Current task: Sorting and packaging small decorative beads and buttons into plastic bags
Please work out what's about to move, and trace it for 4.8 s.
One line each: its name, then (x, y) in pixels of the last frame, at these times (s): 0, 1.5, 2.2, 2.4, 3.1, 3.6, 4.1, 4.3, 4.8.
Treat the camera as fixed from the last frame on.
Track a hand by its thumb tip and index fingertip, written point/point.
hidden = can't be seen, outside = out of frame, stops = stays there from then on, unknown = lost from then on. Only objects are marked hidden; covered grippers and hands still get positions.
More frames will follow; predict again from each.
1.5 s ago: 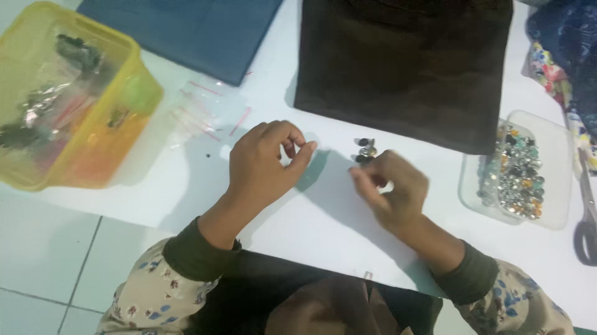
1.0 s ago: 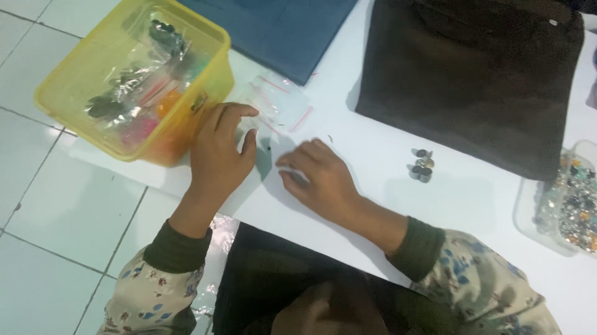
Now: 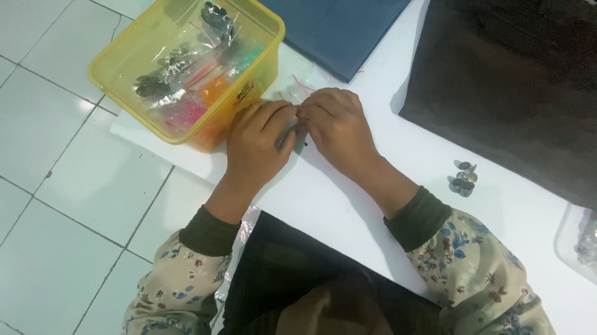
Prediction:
small clear zip bag: (298, 114) (481, 156) (479, 157) (473, 166) (469, 167) (467, 156) (467, 163) (466, 160) (459, 173)
left hand: (293, 124)/(296, 110) (503, 151)/(506, 144) (487, 161)/(470, 148) (489, 173)/(472, 160) (484, 174)/(500, 143) (482, 176)/(492, 140) (482, 179)/(504, 158) (476, 182)/(501, 159) (470, 185)/(497, 161)
right hand: (308, 116)/(302, 114) (492, 155)/(521, 119) (492, 158)/(505, 145) (484, 168)/(494, 164) (480, 172)/(481, 167) (477, 170)/(483, 158) (475, 168)/(478, 169) (474, 171)/(474, 168) (483, 169)/(480, 170)

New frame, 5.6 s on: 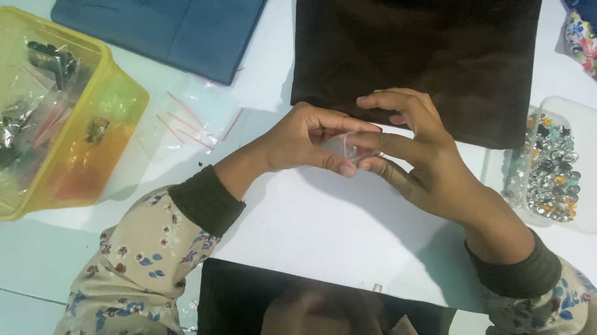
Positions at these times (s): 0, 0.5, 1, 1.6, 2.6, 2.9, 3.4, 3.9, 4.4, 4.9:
small clear zip bag: (340, 147) (339, 136) (340, 142) (351, 152) (346, 138) (348, 139) (358, 147) (348, 137) (357, 146) (349, 137)
dark round button: hidden hidden (382, 170) (399, 158) hidden hidden hidden hidden hidden hidden
dark round button: hidden hidden hidden hidden (368, 163) (381, 167) (396, 148) hidden hidden hidden
dark round button: hidden hidden hidden hidden hidden hidden hidden (368, 161) (395, 145) hidden
left hand: (353, 175)/(377, 129) (346, 163)/(364, 122) (347, 169)/(366, 127) (359, 179)/(378, 137) (357, 164)/(372, 122) (360, 166)/(375, 123) (365, 176)/(382, 130) (360, 162)/(374, 119) (368, 173)/(381, 130) (363, 162)/(376, 121)
right hand: (361, 165)/(348, 141) (386, 158)/(389, 143) (386, 173)/(377, 167) (403, 162)/(411, 160) (375, 165)/(370, 168) (386, 164)/(382, 163) (403, 151)/(401, 148) (368, 158)/(370, 152) (407, 145)/(408, 142) (392, 146)/(393, 140)

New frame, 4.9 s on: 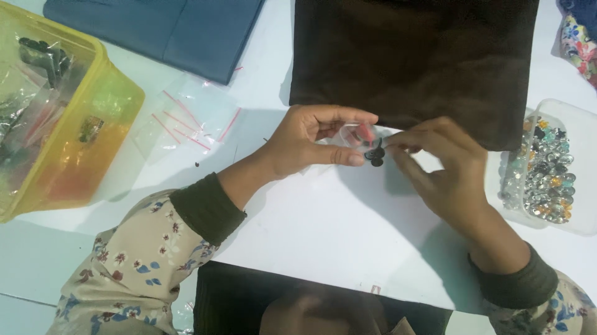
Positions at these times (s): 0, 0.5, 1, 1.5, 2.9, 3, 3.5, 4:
small clear zip bag: (347, 137) (343, 136) (362, 158) (342, 135) (344, 135) (344, 135) (344, 134) (355, 145)
left hand: (361, 162)/(374, 121) (362, 161)/(371, 116) (373, 185)/(387, 142) (363, 160)/(370, 115) (363, 157)/(371, 113) (364, 157)/(371, 113) (365, 158)/(371, 114) (368, 166)/(379, 123)
right hand: (389, 147)/(390, 140) (377, 168)/(377, 162) (393, 157)/(399, 154) (391, 149)/(386, 143) (386, 149)/(385, 141) (380, 151)/(381, 147) (377, 154)/(376, 147) (394, 133)/(395, 123)

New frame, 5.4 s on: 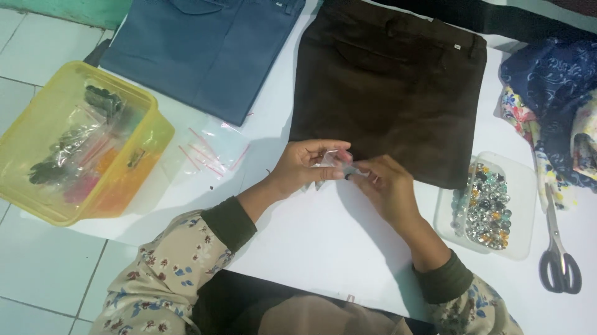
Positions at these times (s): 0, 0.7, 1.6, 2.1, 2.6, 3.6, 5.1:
small clear zip bag: (328, 164) (330, 172) (342, 178) (342, 180) (339, 180) (164, 158) (60, 167)
left hand: (344, 177)/(348, 145) (349, 187)/(355, 157) (355, 177)/(363, 180) (351, 177)/(359, 181) (345, 166)/(343, 175) (163, 175)/(123, 139) (36, 178)/(42, 180)
right hand: (353, 176)/(356, 166) (347, 171)/(351, 153) (350, 168)/(356, 146) (352, 165)/(352, 158) (344, 174)/(348, 163) (183, 131)/(184, 122) (84, 158)/(59, 153)

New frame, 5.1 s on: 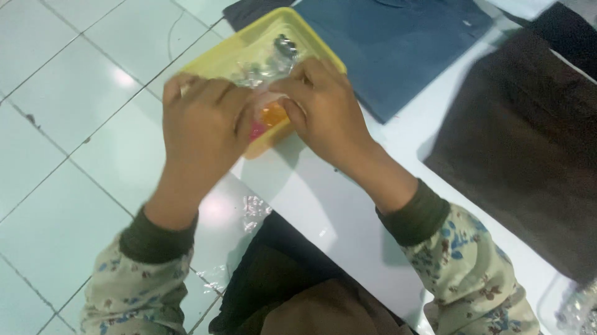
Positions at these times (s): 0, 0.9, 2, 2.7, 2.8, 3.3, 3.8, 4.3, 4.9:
dark olive button: hidden hidden hidden hidden hidden hidden hidden (548, 254) (476, 215)
left hand: (247, 100)/(248, 104) (584, 297)/(586, 295) outside outside outside outside outside (536, 239)/(554, 234) (470, 212)/(480, 215)
right hand: (284, 99)/(271, 86) outside outside outside outside outside outside (559, 261)/(568, 256) (484, 217)/(486, 213)

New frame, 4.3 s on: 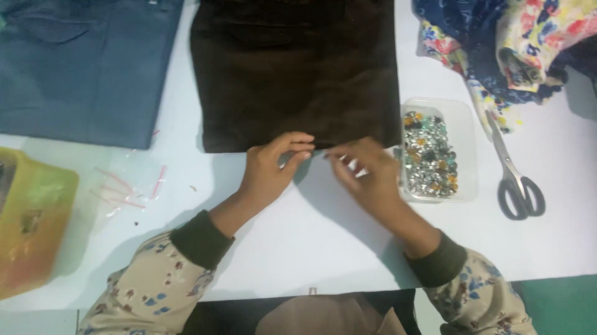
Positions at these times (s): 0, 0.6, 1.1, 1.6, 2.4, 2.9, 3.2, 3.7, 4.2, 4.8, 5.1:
dark olive button: (326, 156) (276, 162) (276, 162) (278, 162) (282, 162) (282, 162) (282, 162) (282, 162) (282, 162) (282, 162) hidden
dark shiny button: hidden hidden hidden hidden hidden hidden hidden hidden hidden (375, 152) (297, 181)
dark shiny button: hidden hidden hidden hidden hidden hidden hidden hidden hidden (395, 139) (309, 177)
left hand: (310, 152)/(313, 139) (260, 167)/(265, 164) (262, 162)/(263, 154) (300, 165)/(306, 159) (408, 133)/(410, 135) (409, 132)/(411, 134) (410, 134)/(411, 135) (419, 127)/(417, 124) (425, 119)/(422, 121) (371, 150)/(374, 148) (292, 181)/(294, 177)
right hand: (333, 157)/(330, 150) (274, 161)/(273, 158) (278, 161)/(274, 156) (330, 157)/(321, 146) (426, 121)/(422, 116) (449, 116)/(437, 112) (441, 118)/(434, 113) (433, 120)/(431, 119) (436, 127)/(433, 119) (402, 141)/(402, 129) (314, 180)/(311, 170)

